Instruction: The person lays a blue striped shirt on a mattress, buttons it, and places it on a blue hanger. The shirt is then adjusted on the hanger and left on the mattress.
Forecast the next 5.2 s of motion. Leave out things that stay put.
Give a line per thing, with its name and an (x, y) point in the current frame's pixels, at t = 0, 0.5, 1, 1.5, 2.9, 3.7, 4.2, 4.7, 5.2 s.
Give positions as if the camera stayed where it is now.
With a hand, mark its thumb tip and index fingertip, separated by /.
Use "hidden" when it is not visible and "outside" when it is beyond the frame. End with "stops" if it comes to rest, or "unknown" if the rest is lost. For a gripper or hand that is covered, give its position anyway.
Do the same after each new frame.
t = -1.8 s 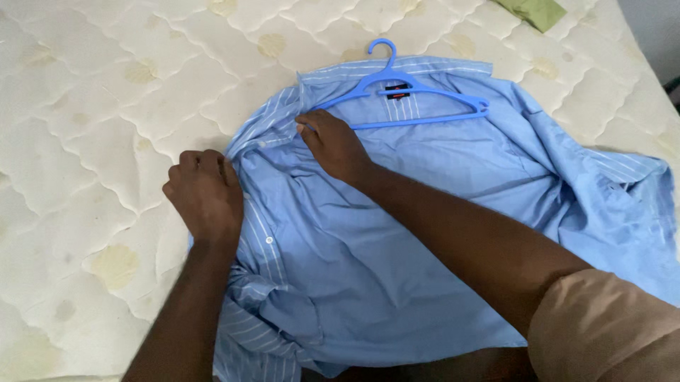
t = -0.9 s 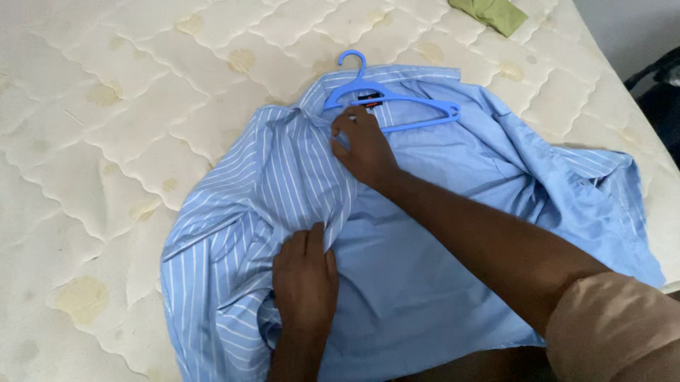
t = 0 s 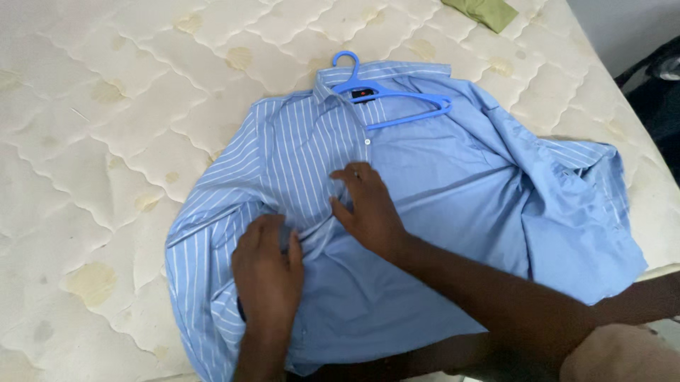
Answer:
blue striped shirt: (377, 212) (374, 232) (389, 239) (389, 236) (385, 238) (407, 230) (426, 225) (442, 214) (401, 194)
left hand: (296, 234)/(281, 217) (277, 298)/(274, 297) (316, 338)/(304, 327) (291, 347)/(293, 346) (283, 357)/(263, 356) (411, 282)/(412, 276) (424, 270)/(426, 261) (488, 209)/(485, 198) (431, 124)/(439, 93)
right hand: (335, 201)/(337, 173) (309, 267)/(308, 257) (365, 310)/(373, 288) (378, 327)/(378, 318) outside (417, 320)/(416, 325) (451, 365)/(456, 350) (545, 220)/(546, 211) (490, 103)/(509, 79)

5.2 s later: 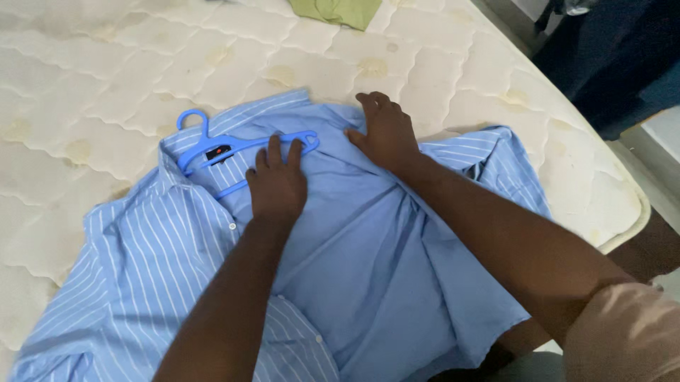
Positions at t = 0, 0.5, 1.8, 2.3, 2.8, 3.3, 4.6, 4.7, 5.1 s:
blue striped shirt: (287, 260) (284, 270) (282, 280) (296, 286) (289, 288) (274, 294) (256, 274) (258, 275) (264, 268)
blue plastic hanger: (210, 143) (213, 147) (225, 152) stops
left hand: (297, 172)/(293, 138) (297, 172)/(296, 147) (296, 201)/(282, 182) (301, 204)/(286, 191) (273, 211)/(268, 209) (227, 220)/(221, 222) (201, 181)/(202, 184) (204, 180)/(201, 184) (219, 179)/(220, 182)
right hand: (348, 132)/(359, 101) (323, 135)/(327, 114) (396, 275)/(389, 246) outside/(398, 338) outside/(393, 378) (339, 330)/(338, 324) (218, 189)/(222, 191) (218, 190)/(223, 191) (229, 172)/(232, 175)

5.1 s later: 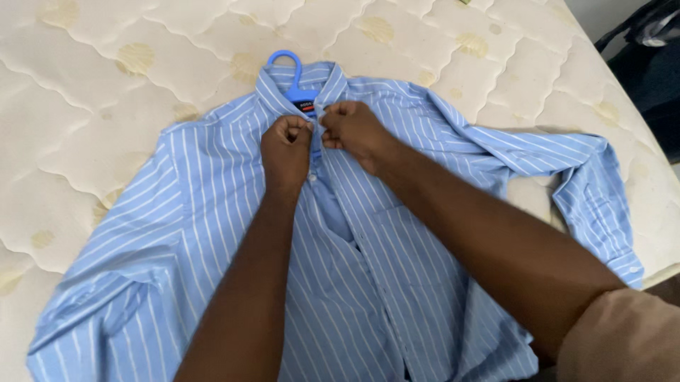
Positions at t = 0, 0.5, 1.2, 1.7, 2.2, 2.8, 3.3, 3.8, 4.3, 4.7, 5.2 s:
blue striped shirt: (329, 228) (326, 227) (325, 229) (323, 227) (322, 228) (327, 228) (331, 242) (327, 248) stops
left hand: (310, 125)/(308, 129) (308, 140)/(309, 143) (304, 144)/(305, 146) (310, 141)/(304, 147) (304, 141)/(303, 144) (298, 138)/(303, 136) (309, 189)/(299, 184) (313, 192)/(308, 190) stops
right hand: (321, 121)/(321, 124) (318, 139)/(312, 139) (314, 148)/(311, 146) (314, 146)/(310, 145) (311, 146)/(313, 148) (316, 144)/(314, 146) (326, 194)/(339, 183) (327, 182)/(330, 183) (323, 187)/(320, 188) (322, 192)/(319, 191) (318, 196)/(319, 193)

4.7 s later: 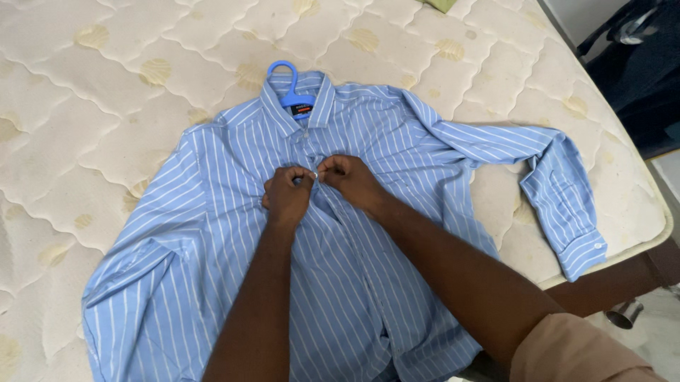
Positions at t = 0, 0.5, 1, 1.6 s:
left hand: (313, 175)/(311, 177) (311, 177)/(308, 177) (308, 179)/(309, 178) (253, 174)/(251, 158)
right hand: (322, 176)/(319, 175) (318, 179)/(320, 177) (320, 176)/(320, 177) (362, 161)/(358, 143)

